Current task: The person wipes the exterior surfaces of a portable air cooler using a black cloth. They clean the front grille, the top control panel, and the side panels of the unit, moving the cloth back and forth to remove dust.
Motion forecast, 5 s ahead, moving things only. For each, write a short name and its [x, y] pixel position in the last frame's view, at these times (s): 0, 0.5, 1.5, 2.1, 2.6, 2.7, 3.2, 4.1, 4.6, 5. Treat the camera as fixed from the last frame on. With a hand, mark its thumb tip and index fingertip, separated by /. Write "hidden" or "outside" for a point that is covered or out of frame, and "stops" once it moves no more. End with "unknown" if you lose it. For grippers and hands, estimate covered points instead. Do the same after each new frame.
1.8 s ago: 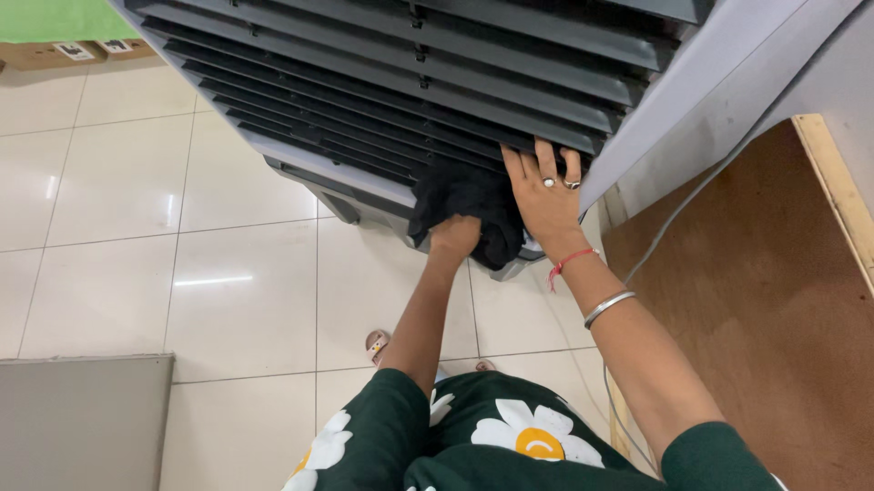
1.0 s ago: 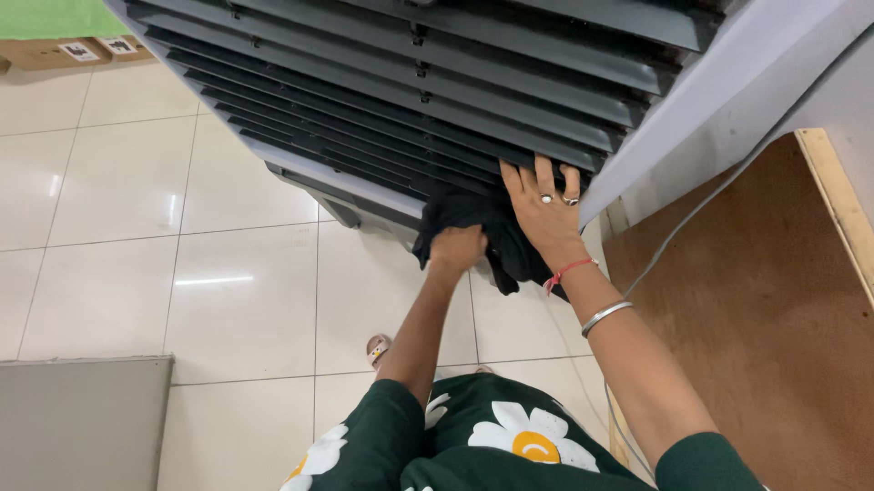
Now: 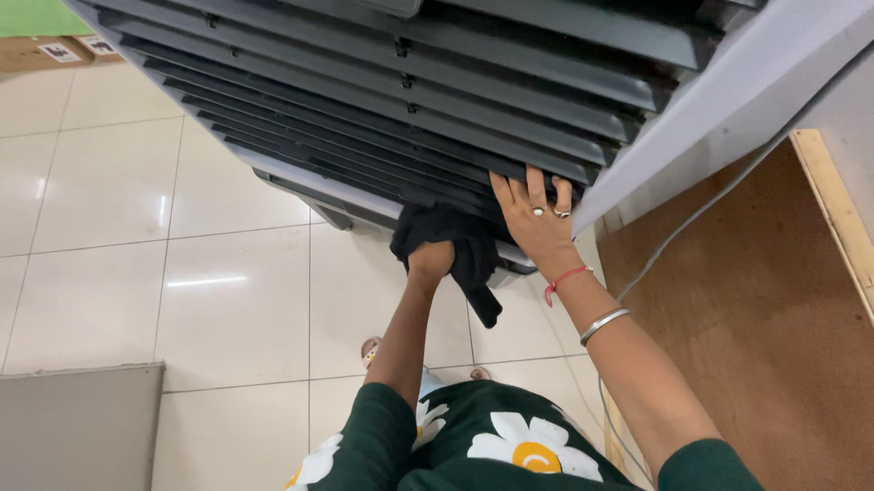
black cloth: [451, 237] [493, 259] [377, 214] [332, 200] [290, 180] [309, 188] [285, 193] [350, 210] [395, 233] [367, 213]
left hand: [452, 234]/[454, 228] [504, 265]/[509, 248] [380, 214]/[384, 199] [335, 205]/[343, 187] [315, 194]/[316, 174] [330, 201]/[333, 185] [312, 205]/[314, 189] [368, 233]/[371, 213] [404, 248]/[410, 238] [392, 222]/[396, 213]
right hand: [510, 184]/[497, 163] [511, 185]/[500, 163] [525, 199]/[524, 173] [348, 189]/[339, 156] [368, 183]/[355, 160] [368, 182]/[354, 159] [370, 179]/[349, 155] [365, 174]/[353, 156] [353, 172]/[356, 155] [363, 233]/[347, 210]

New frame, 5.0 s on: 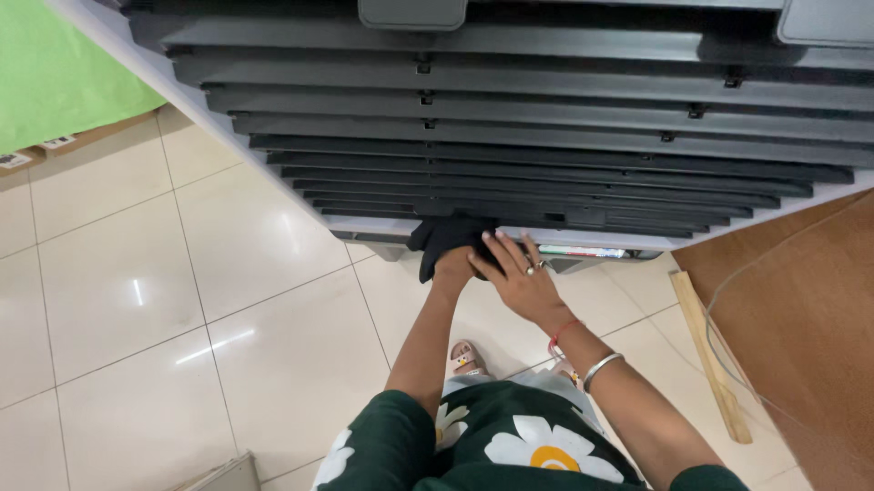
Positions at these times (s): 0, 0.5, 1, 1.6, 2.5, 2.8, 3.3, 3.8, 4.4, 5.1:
black cloth: [448, 237] [452, 242] [511, 251] [507, 252] [561, 259] [584, 278] [537, 267] [579, 257] [454, 267] [390, 264]
left hand: [481, 238]/[477, 229] [471, 255]/[473, 244] [449, 250]/[453, 217] [451, 250]/[451, 223] [447, 248]/[446, 220] [445, 252]/[440, 221] [437, 261]/[435, 219] [402, 257]/[406, 217] [338, 256]/[354, 217] [350, 244]/[362, 221]
right hand: [495, 260]/[474, 242] [485, 249]/[469, 220] [545, 236]/[547, 233] [529, 258]/[536, 231] [556, 263]/[572, 244] [617, 269]/[619, 244] [537, 271]/[540, 241] [567, 265]/[582, 237] [473, 262]/[495, 229] [356, 261]/[364, 235]

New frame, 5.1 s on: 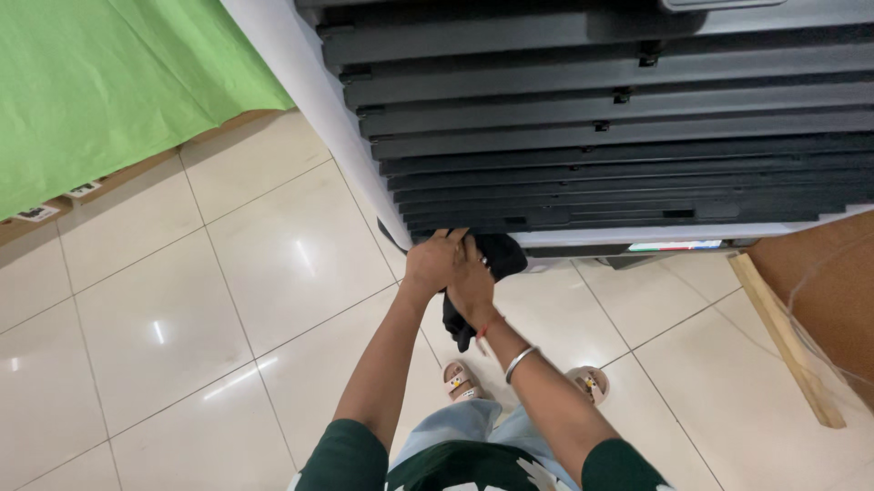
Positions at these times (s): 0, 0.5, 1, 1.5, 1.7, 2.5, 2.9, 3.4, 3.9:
black cloth: [492, 267] [521, 265] [445, 271] [352, 235] [279, 202] outside outside [289, 52] outside
left hand: [456, 249]/[465, 224] [448, 251]/[455, 230] [412, 289]/[421, 257] [305, 205]/[274, 172] [193, 170]/[143, 137] outside outside outside unknown
right hand: [455, 267]/[463, 240] [483, 271]/[495, 238] [413, 288]/[417, 262] [355, 189]/[333, 135] outside outside outside outside outside

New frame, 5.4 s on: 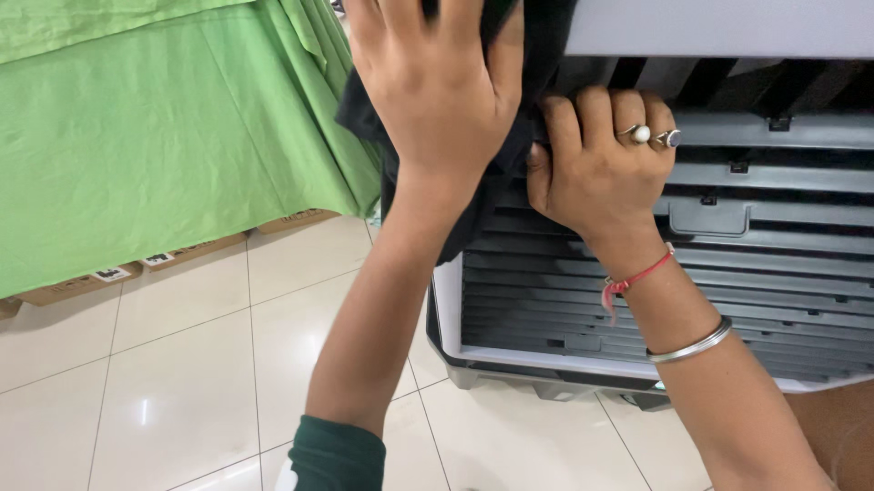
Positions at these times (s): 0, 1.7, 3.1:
black cloth: [471, 130] hidden [502, 123]
right hand: [552, 138]/[560, 110] [553, 148]/[575, 120] [552, 133]/[574, 129]

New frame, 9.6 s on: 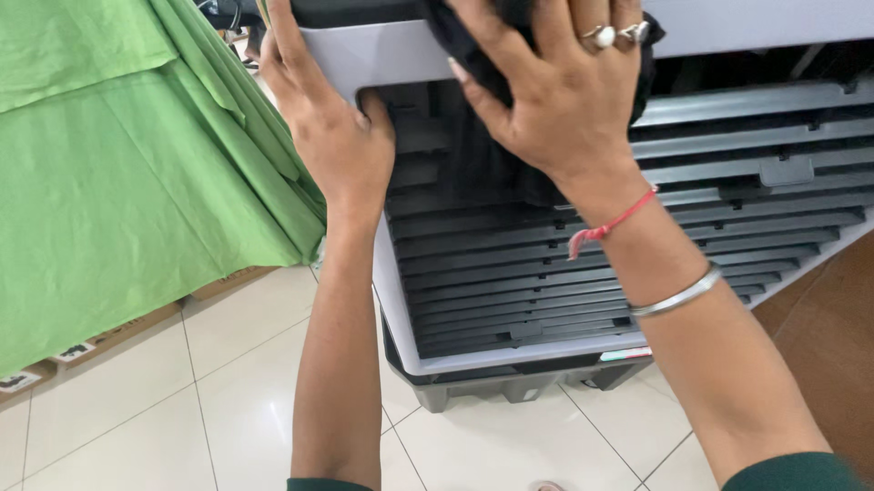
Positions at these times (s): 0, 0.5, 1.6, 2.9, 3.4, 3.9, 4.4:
black cloth: [512, 102] hidden outside [843, 79] [785, 75] outside outside
left hand: [353, 95]/[279, 19] [354, 105]/[293, 19] [373, 117]/[322, 48] [351, 118]/[331, 123] [559, 142]/[577, 94] [767, 92]/[790, 56] [744, 103]/[762, 68]

